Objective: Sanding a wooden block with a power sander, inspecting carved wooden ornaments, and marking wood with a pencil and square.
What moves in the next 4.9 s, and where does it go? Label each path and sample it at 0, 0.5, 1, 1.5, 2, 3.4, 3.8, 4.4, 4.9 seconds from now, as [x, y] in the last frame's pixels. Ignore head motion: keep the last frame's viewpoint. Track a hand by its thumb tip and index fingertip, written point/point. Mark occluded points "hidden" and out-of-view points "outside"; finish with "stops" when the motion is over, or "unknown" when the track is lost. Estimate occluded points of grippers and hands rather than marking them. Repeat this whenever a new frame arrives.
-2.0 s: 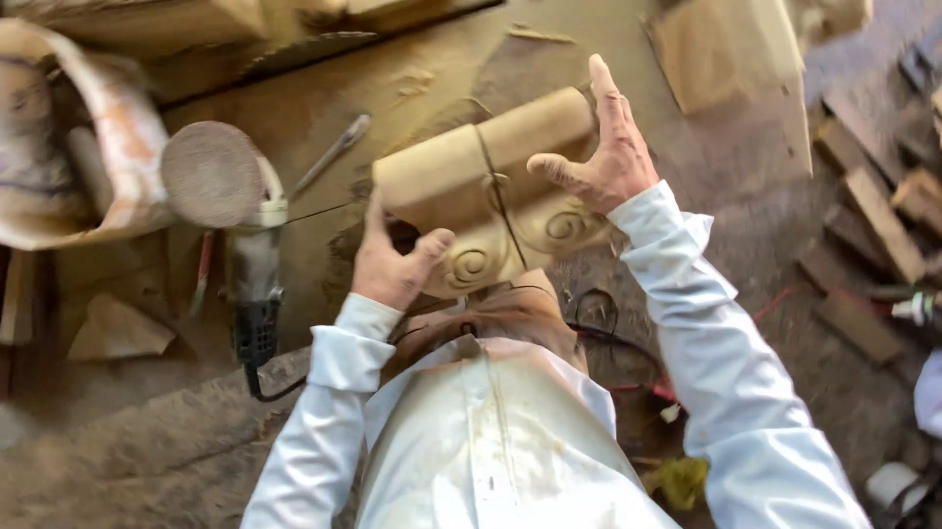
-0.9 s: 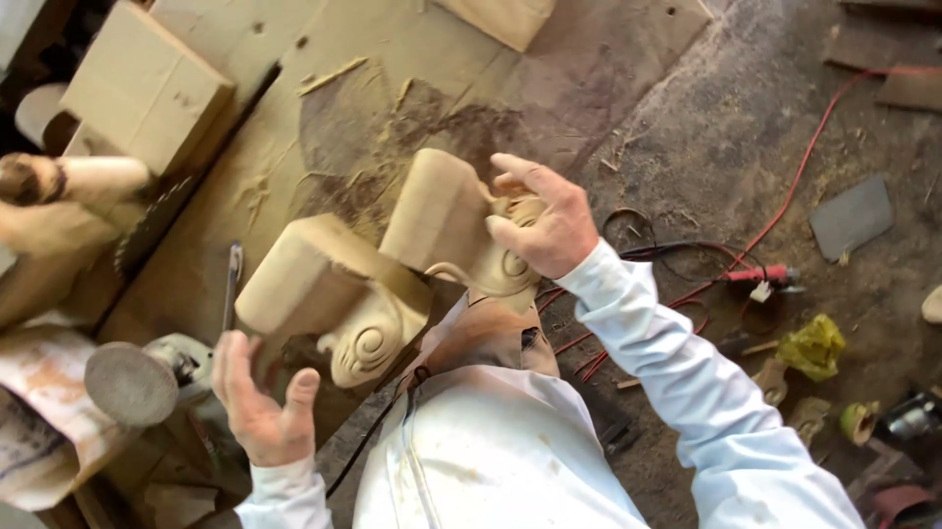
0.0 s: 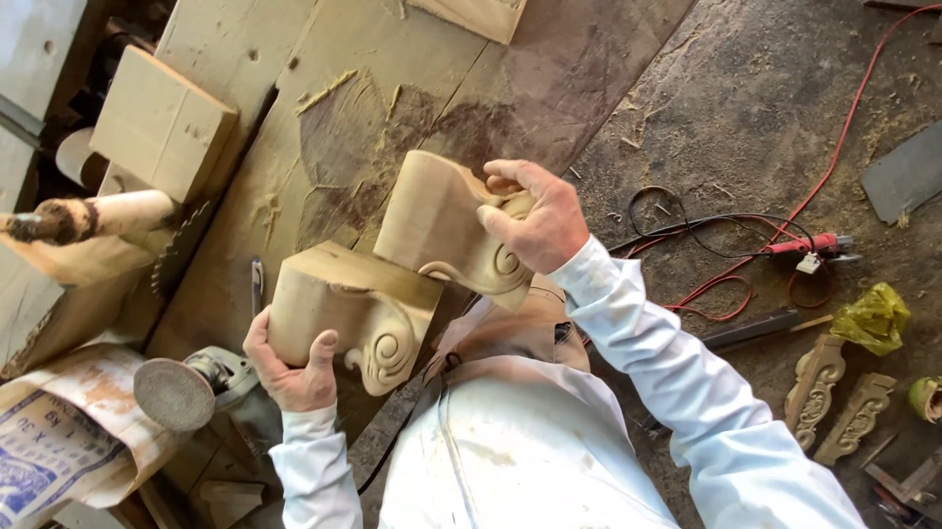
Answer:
carved wooden scroll block: [449, 228] [449, 229] [386, 238] [382, 236] [382, 238] [387, 236] [382, 241] [376, 235] [400, 225]
left hand: [334, 328]/[267, 312] [340, 329]/[270, 311] [342, 324]/[273, 308] [343, 323]/[275, 309] [340, 321]/[275, 310] [344, 306]/[320, 245] [304, 355]/[271, 323] [380, 344]/[313, 341] [363, 341]/[309, 338]
right hand: [483, 213]/[486, 167] [479, 207]/[477, 181] [408, 219]/[410, 200] [402, 213]/[405, 197] [404, 212]/[407, 204] [444, 306]/[470, 190] [471, 250]/[448, 157] [383, 238]/[381, 181] [405, 233]/[411, 165]

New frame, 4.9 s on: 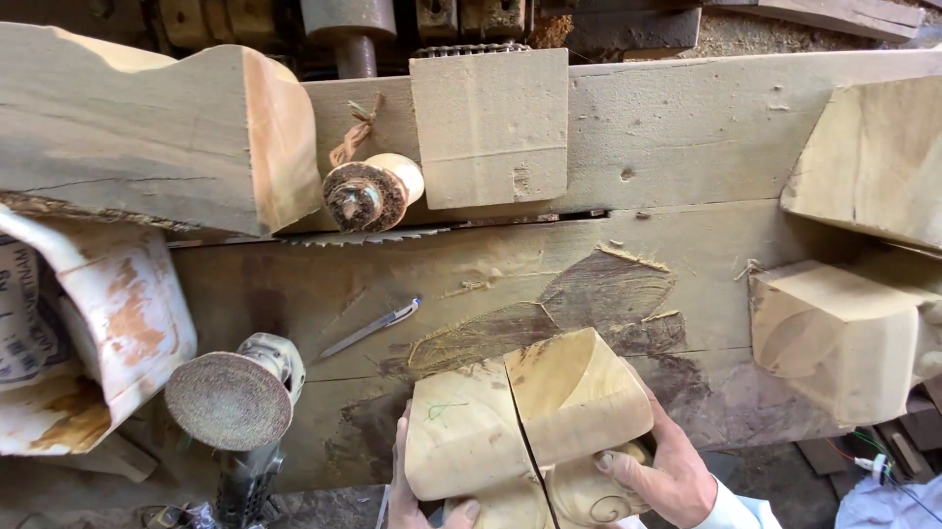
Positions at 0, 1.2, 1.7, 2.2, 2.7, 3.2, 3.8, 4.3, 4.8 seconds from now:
carved wooden scroll block: [471, 448] [485, 487] [460, 452] [471, 466] [465, 453] [425, 403] [417, 393] [464, 445] [472, 461]
carved wooden scroll block: [581, 419] [598, 459] [591, 454] [589, 456] [601, 464] [598, 466] [592, 448] [589, 442] [584, 435]
left hand: [475, 500]/[400, 419] [443, 492]/[426, 388] [415, 456]/[413, 378] [431, 465]/[426, 392] [421, 451]/[421, 385] [394, 415]/[403, 352] [381, 410]/[385, 347] [416, 453]/[429, 401] [432, 463]/[432, 388]
right hand: [601, 455]/[621, 367] [570, 525]/[667, 439] [547, 507]/[663, 452] [550, 515]/[658, 451] [546, 508]/[661, 453] [566, 489]/[660, 444] [531, 515]/[590, 491] [563, 494]/[582, 483] [562, 489]/[584, 483]

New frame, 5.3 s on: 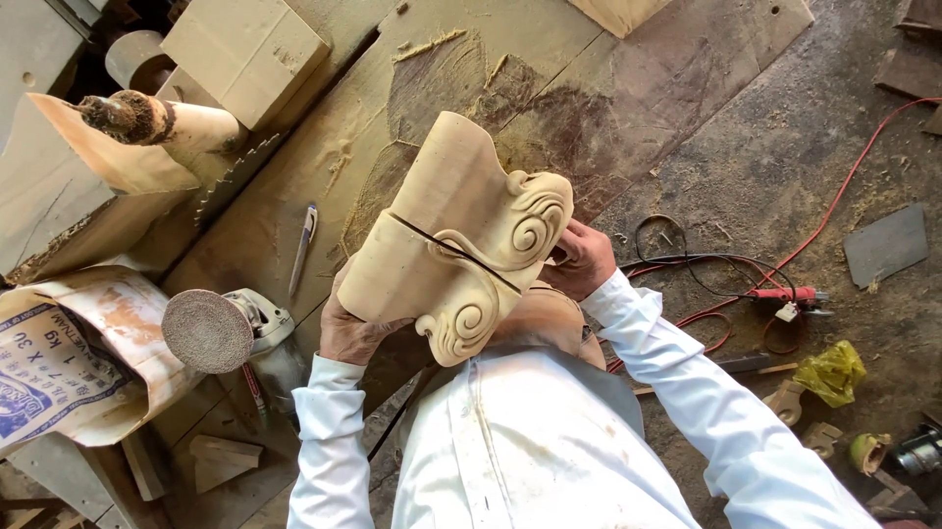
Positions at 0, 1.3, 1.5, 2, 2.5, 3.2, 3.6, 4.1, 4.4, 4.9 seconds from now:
carved wooden scroll block: [427, 287] [420, 288] [421, 288] [417, 291] [410, 290] [421, 286] [427, 283] [372, 262] [356, 246] [356, 246]
carved wooden scroll block: [480, 200] [477, 199] [480, 199] [478, 201] [474, 203] [485, 206] [480, 196] [518, 151] [534, 130] [546, 132]
left hand: [418, 318]/[364, 254] [416, 321]/[365, 260] [414, 323]/[359, 260] [410, 320]/[354, 252] [409, 320]/[354, 244] [404, 331]/[330, 254] [419, 298]/[341, 257] [352, 290]/[283, 253] [353, 294]/[305, 270] [468, 167]/[551, 50]
right hand: [519, 263]/[532, 239] [513, 277]/[531, 240] [512, 276]/[532, 239] [523, 259]/[532, 232] [519, 265]/[542, 239] [519, 298]/[575, 212] [517, 291]/[546, 186] [588, 202]/[586, 108] [639, 119]/[600, 103] [647, 135]/[628, 103]

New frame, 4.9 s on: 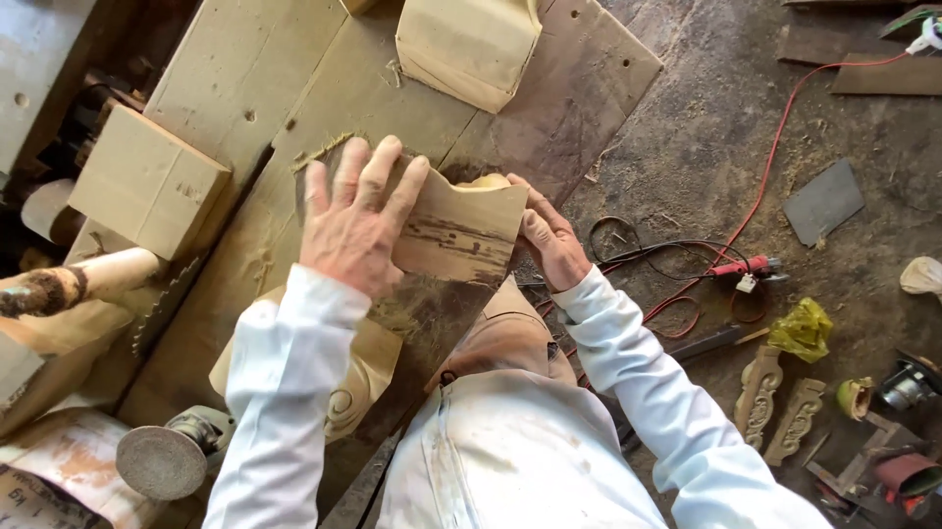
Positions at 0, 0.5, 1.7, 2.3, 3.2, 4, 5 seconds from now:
carved wooden scroll block: [439, 225] [435, 275] [450, 249] [440, 276] [439, 277] [437, 276] [444, 269]
triangular metal square with wooden stock: hidden hidden outside [439, 353] [497, 305] [498, 302] [510, 304]
left hand: [379, 265]/[419, 165] [416, 338]/[389, 256] outside [438, 387]/[446, 375] [486, 347]/[497, 334] [484, 348]/[494, 321] [477, 344]/[494, 329]
right hand: [527, 213]/[511, 179] [522, 249]/[505, 212] [537, 251]/[536, 225] [503, 262]/[507, 210] [505, 275]/[497, 220] [506, 298]/[501, 219] [521, 317]/[512, 224]

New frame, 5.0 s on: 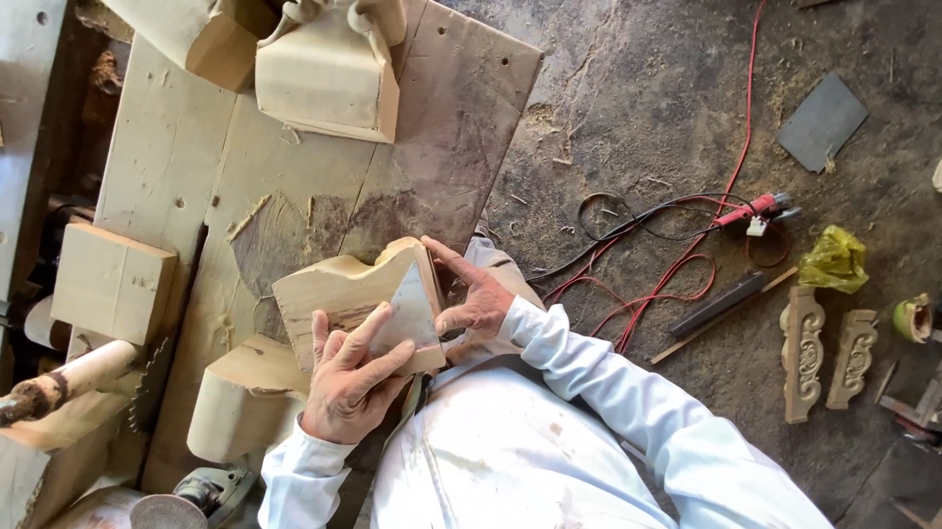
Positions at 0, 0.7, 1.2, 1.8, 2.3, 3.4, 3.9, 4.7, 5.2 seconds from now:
carved wooden scroll block: [356, 301] [360, 296] [361, 297] [387, 273] [363, 278] [376, 288] [363, 294] stops
triangular metal square with wooden stock: [412, 323] [411, 321] [411, 317] [414, 299] [386, 332] [402, 315] [403, 306] [407, 294] [413, 312]
white and blue pen: [212, 460] [212, 460] [212, 460] [212, 460] [212, 460] [199, 397] [173, 455] [393, 362] [509, 248]
left hand: [405, 364]/[412, 348] [404, 360]/[412, 348] [402, 363]/[411, 344] [319, 503]/[314, 479] outside [224, 418]/[227, 409] [208, 468]/[198, 465] [410, 379]/[396, 339] [406, 367]/[398, 331]
right hand: [441, 329]/[425, 241] [458, 287]/[452, 242] [475, 329]/[469, 304] [437, 351]/[418, 316] [416, 367]/[374, 334] [425, 383]/[394, 346] [407, 392]/[353, 341] [405, 342]/[399, 343] [494, 262]/[482, 241]

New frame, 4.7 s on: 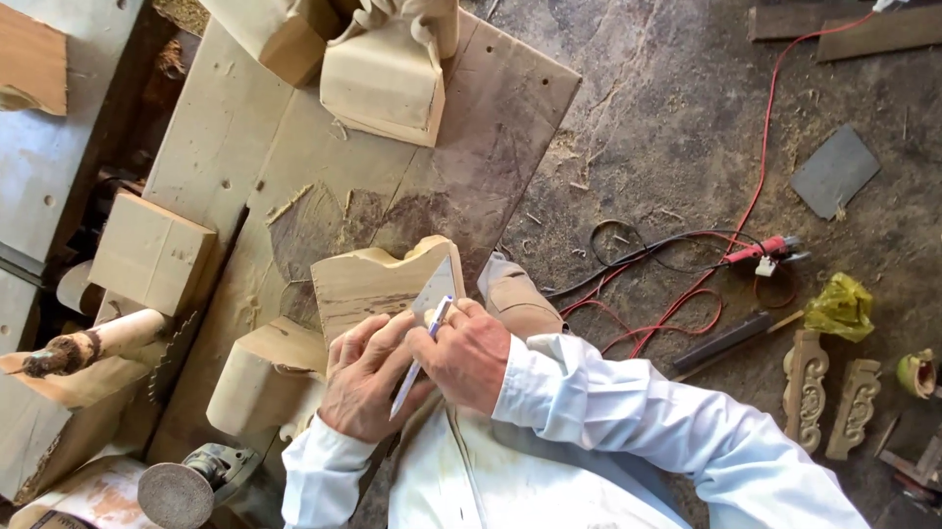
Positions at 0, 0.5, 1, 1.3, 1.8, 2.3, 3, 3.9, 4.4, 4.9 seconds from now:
carved wooden scroll block: [383, 291] [383, 291] [383, 291] [383, 291] [383, 291] [383, 291] [383, 291] [383, 291] [379, 260] [374, 242]
triangular metal square with wooden stock: [434, 294] [438, 312] [438, 311] [438, 311] [439, 311] [440, 312] [434, 311] [327, 337] [276, 255] [270, 162]
white and blue pen: [421, 356] [543, 257] [516, 248] [517, 265] [488, 286] [485, 308] [474, 248] [503, 288] [465, 229] [463, 211]
left hand: [429, 377]/[420, 336] [428, 364]/[422, 329] [420, 363]/[422, 331] [417, 364]/[421, 331] [419, 367]/[421, 331] [418, 364]/[421, 331] [412, 354]/[417, 330] [350, 391]/[324, 369] [308, 302]/[293, 293] [285, 199]/[277, 201]
right hand: [428, 340]/[422, 341] [522, 270]/[511, 250] [517, 287]/[514, 245] [487, 268]/[477, 262] [464, 283]/[456, 267] [454, 306]/[452, 295] [450, 254]/[473, 271] [469, 354]/[482, 277] [435, 306]/[451, 221] [427, 204]/[450, 206]

